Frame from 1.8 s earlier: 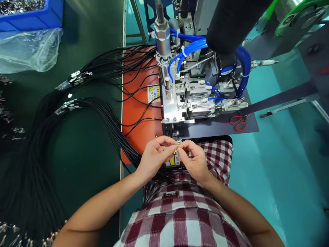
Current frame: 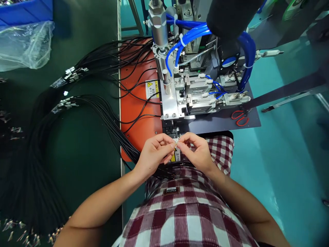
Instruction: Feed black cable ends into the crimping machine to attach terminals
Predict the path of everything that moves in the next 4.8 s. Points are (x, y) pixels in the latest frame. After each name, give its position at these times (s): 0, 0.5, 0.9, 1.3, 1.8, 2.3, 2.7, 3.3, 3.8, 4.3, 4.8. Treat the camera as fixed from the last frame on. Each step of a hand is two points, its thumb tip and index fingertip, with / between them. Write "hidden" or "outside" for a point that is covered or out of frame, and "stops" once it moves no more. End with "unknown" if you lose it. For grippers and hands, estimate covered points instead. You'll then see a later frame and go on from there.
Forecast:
black cable with stripped end: (174, 144) (174, 143) (173, 143) (174, 143) (175, 141) (174, 131) stops
left hand: (178, 143)/(174, 146) (176, 142)/(173, 144) (177, 142)/(174, 146) (178, 142)/(174, 145) (178, 141)/(176, 144) (170, 132)/(174, 131) (164, 133)/(173, 130) (163, 133)/(172, 130) (164, 133)/(171, 130) (163, 133)/(172, 130) (166, 134)/(172, 130)
right hand: (178, 143)/(179, 145) (178, 141)/(180, 146) (179, 141)/(180, 145) (178, 142)/(179, 146) (179, 141)/(181, 147) (180, 128)/(181, 132) stops

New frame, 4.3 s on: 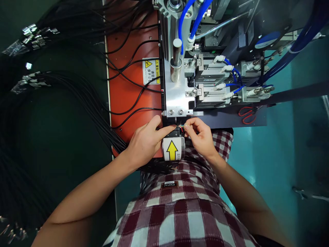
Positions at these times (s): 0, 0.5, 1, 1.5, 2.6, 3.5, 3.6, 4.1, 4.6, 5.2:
black cable with stripped end: (176, 126) (177, 126) (177, 126) (176, 127) (177, 128) (181, 128) (177, 129) (151, 132) (140, 108) (141, 115)
left hand: (164, 131)/(174, 126) (168, 132)/(174, 126) (167, 132)/(174, 126) (166, 131)/(174, 126) (168, 131)/(175, 126) (170, 134)/(178, 126) (165, 137)/(174, 126) (152, 142)/(157, 127) (154, 124)/(157, 108) (150, 161)/(151, 159)
right hand: (184, 125)/(186, 128) (183, 124)/(185, 128) (183, 122)/(184, 129) (183, 124)/(183, 127) (185, 125)/(185, 130) (184, 123)/(184, 126) (184, 123)/(185, 126) (191, 121)/(185, 126) (206, 128)/(200, 131) (210, 136)/(206, 140)

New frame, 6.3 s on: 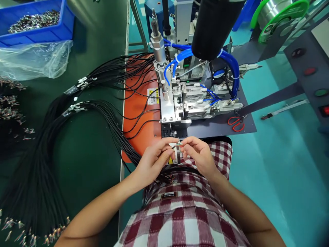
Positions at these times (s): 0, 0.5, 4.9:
bundle of black cables with metal connectors: (82, 84) (82, 84) outside
left hand: (172, 150)/(178, 140) (177, 145)/(177, 145) (0, 20)/(16, 39)
right hand: (184, 145)/(182, 145) (176, 148)/(177, 152) unknown

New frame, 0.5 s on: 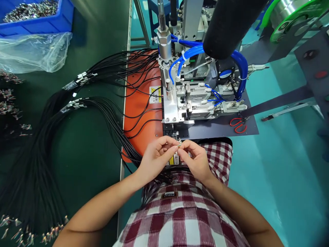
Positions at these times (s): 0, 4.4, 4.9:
bundle of black cables with metal connectors: (81, 80) outside (38, 30)
left hand: (180, 147)/(179, 147) outside/(9, 28) (48, 38)/(47, 49)

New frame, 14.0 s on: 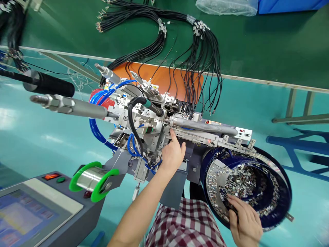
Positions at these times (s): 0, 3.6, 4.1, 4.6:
right hand: (232, 209)/(229, 200) outside outside outside

